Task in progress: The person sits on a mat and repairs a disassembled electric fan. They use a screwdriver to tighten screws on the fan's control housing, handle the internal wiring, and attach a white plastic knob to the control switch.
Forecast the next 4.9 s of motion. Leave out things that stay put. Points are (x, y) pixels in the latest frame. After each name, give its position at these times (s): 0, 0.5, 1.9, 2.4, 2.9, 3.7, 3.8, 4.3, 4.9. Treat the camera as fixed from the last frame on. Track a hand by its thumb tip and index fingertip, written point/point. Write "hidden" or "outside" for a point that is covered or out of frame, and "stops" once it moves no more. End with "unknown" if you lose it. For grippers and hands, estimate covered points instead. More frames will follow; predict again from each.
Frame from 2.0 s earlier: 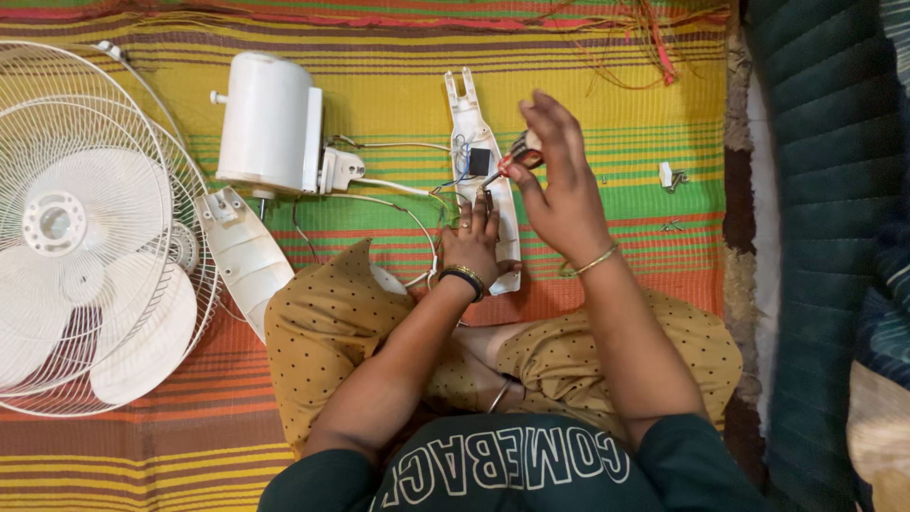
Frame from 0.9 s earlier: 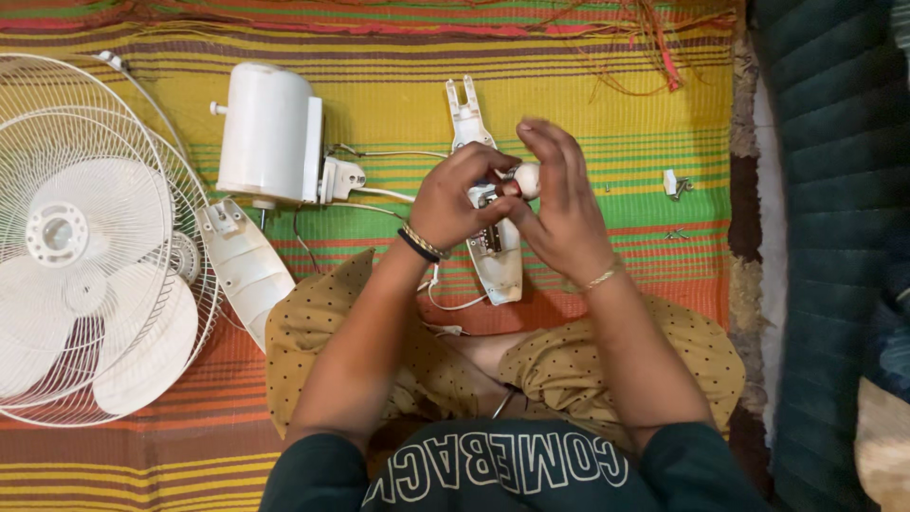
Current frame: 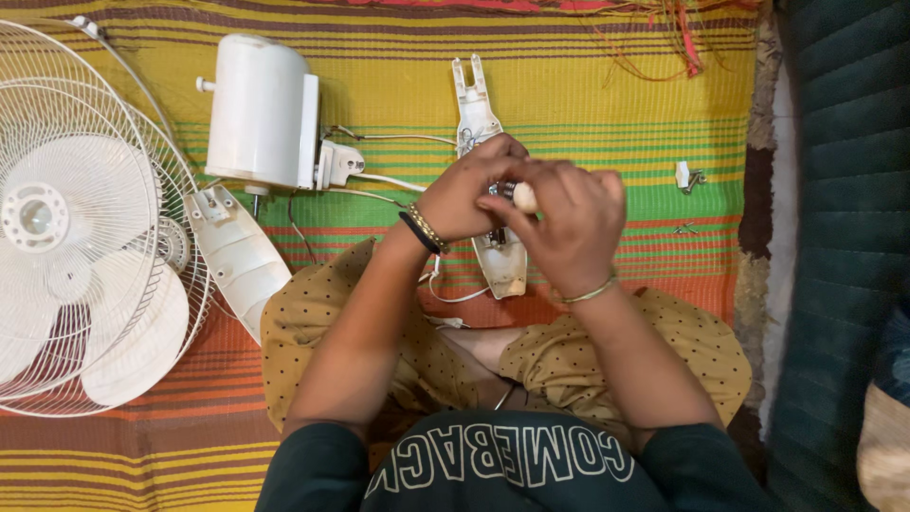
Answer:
red and white handled screwdriver: (512, 193) (520, 186) (515, 178) (513, 170) (525, 163) (515, 173) (514, 175) (519, 183) (518, 201)
left hand: (512, 208)/(529, 173) (524, 194)/(535, 155) (518, 205)/(515, 163) (521, 197)/(517, 155) (522, 203)/(527, 148) (524, 192)/(542, 133) (523, 195)/(543, 133) (547, 206)/(546, 119) (538, 217)/(541, 170)
right hand: (488, 198)/(520, 167) (498, 194)/(534, 164) (504, 200)/(528, 133) (503, 184)/(530, 135) (511, 181)/(550, 143) (506, 184)/(539, 155) (501, 186)/(536, 156) (520, 202)/(525, 165) (509, 225)/(506, 177)

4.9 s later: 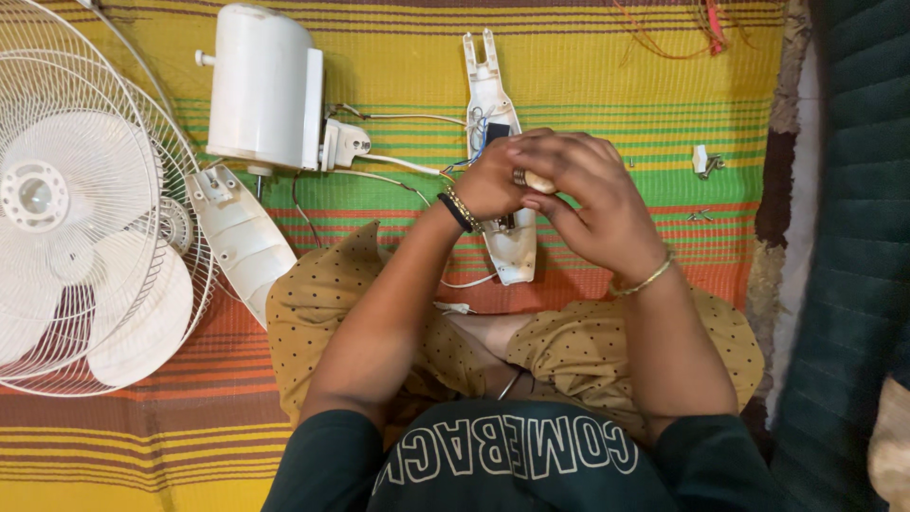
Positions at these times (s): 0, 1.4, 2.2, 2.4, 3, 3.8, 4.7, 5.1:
red and white handled screwdriver: (529, 179) (524, 143) (519, 147) (522, 148) (524, 165) (507, 152) (518, 159) (524, 168)
left hand: (547, 197)/(553, 147) (547, 163)/(549, 125) (519, 178)/(498, 133) (519, 174)/(515, 129) (529, 191)/(544, 68) (502, 178)/(514, 89) (517, 188)/(548, 101) (534, 185)/(564, 122)
right hand: (520, 204)/(519, 153) (527, 156)/(537, 121) (543, 162)/(530, 122) (532, 166)/(542, 129) (525, 187)/(520, 152) (516, 181)/(520, 122) (506, 180)/(546, 122) (493, 181)/(524, 145)

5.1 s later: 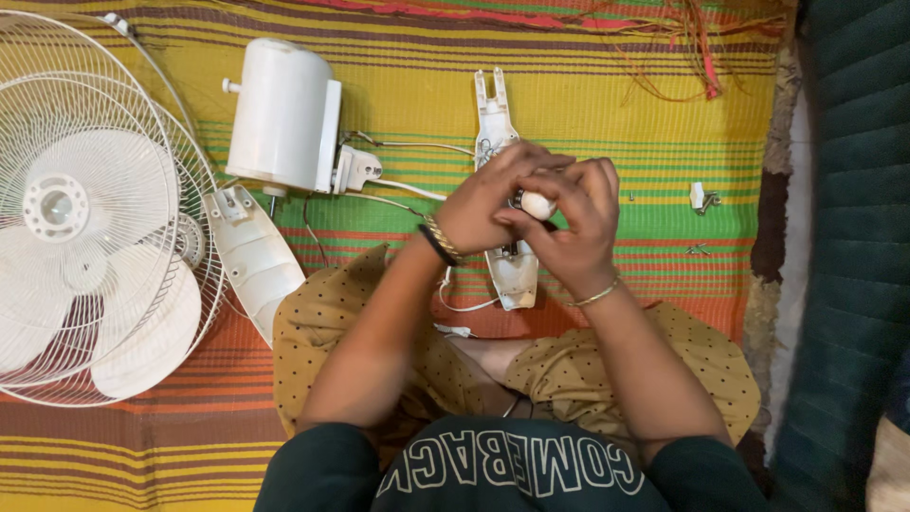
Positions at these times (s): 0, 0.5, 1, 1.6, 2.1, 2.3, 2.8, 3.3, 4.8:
red and white handled screwdriver: (528, 202) (524, 191) (521, 186) (528, 178) (530, 181) (516, 184) (521, 172) (617, 156) (644, 237)
white fan control housing with switch and wiring: (505, 192) (505, 192) (505, 192) (505, 192) (505, 192) (502, 195) (501, 187) (501, 130) (501, 130)
left hand: (536, 218)/(566, 161) (541, 221)/(552, 135) (542, 200)/(553, 167) (542, 198)/(533, 164) (540, 197)/(537, 166) (529, 199)/(528, 157) (526, 193)/(528, 155) (474, 174)/(473, 142) (470, 170)/(452, 131)
right hand: (498, 214)/(529, 182) (528, 213)/(529, 169) (530, 209)/(529, 163) (541, 204)/(550, 155) (504, 189)/(545, 158) (506, 204)/(524, 163) (513, 183)/(539, 145) (622, 155)/(702, 120) (583, 177)/(614, 146)

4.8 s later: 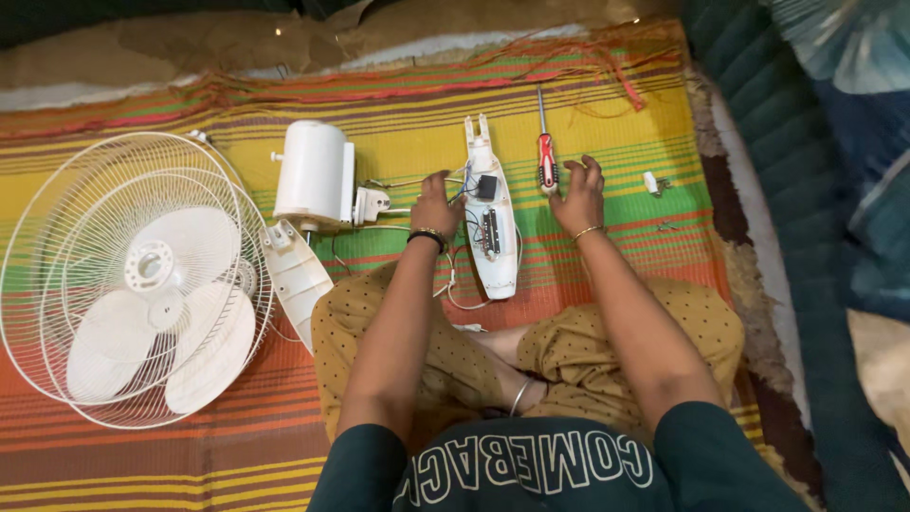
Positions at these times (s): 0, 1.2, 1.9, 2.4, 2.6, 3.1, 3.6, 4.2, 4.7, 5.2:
white fan control housing with switch and wiring: (488, 209) (488, 209) (488, 209) (488, 209) (488, 209) (488, 209) (488, 209) (478, 149) (475, 137) (484, 164)
small black capacitor: (486, 186) (486, 186) (486, 186) (486, 186) (486, 186) (486, 186) (486, 186) (460, 71) (470, 15) (475, 17)
left hand: (462, 200)/(445, 175) (474, 226)/(476, 224) (730, 422)/(732, 394) (599, 270)/(582, 260) (534, 254)/(519, 247) (472, 204)/(468, 195) (450, 145)/(435, 132) (459, 148)/(452, 158) (471, 145)/(446, 139) (455, 193)/(452, 187)
right hand: (553, 193)/(568, 163) (719, 295)/(720, 288) unknown

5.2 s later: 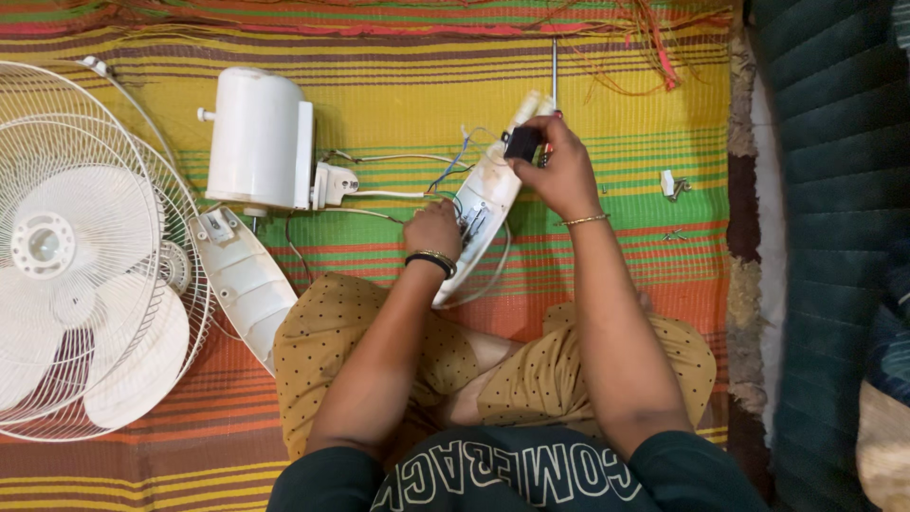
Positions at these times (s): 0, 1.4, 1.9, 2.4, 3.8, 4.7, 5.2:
small black capacitor: (523, 144) (528, 130) (533, 125) (544, 118) (547, 113) (530, 140) (512, 171)
left hand: (446, 221)/(443, 210) (462, 178)/(468, 168) (471, 180)/(482, 169) (484, 200)/(493, 192) (419, 186)/(416, 188) (447, 213)/(439, 214) (449, 223)/(451, 223)
right hand: (511, 164)/(529, 129) (565, 124)/(538, 121) (571, 122)/(544, 115) (577, 119)/(557, 110) (579, 121)/(571, 102) (536, 138)/(547, 126) (515, 194)/(520, 160)

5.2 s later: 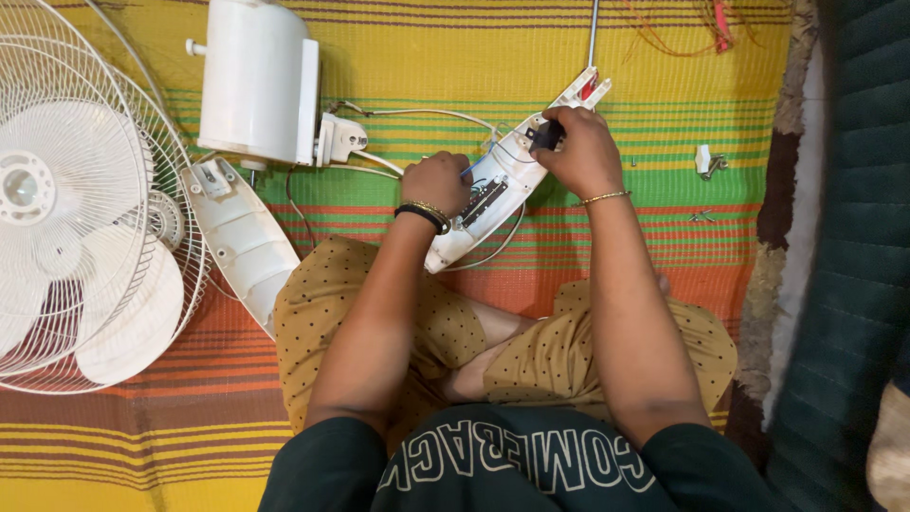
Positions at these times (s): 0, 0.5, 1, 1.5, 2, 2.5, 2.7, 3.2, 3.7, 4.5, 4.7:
small black capacitor: (547, 135) (548, 142) (545, 142) (539, 141) (520, 143) (513, 151) (513, 152) stops
left hand: (462, 182)/(464, 181) (482, 194)/(490, 140) (502, 199)/(506, 158) (487, 199)/(498, 145) (480, 200)/(480, 158) (516, 201)/(485, 184) (513, 201)/(485, 182) (494, 157)/(480, 153) (483, 162)/(469, 161) (482, 157)/(468, 152) (482, 157)/(468, 153)
right hand: (537, 155)/(547, 116) (547, 155)/(543, 125) (543, 157)/(545, 120) (535, 159)/(541, 123) (516, 160)/(526, 127) (517, 162)/(515, 137) (517, 167)/(516, 140) (516, 167)/(510, 139) (519, 170)/(507, 139) (517, 172)/(504, 140) (515, 176)/(505, 134)

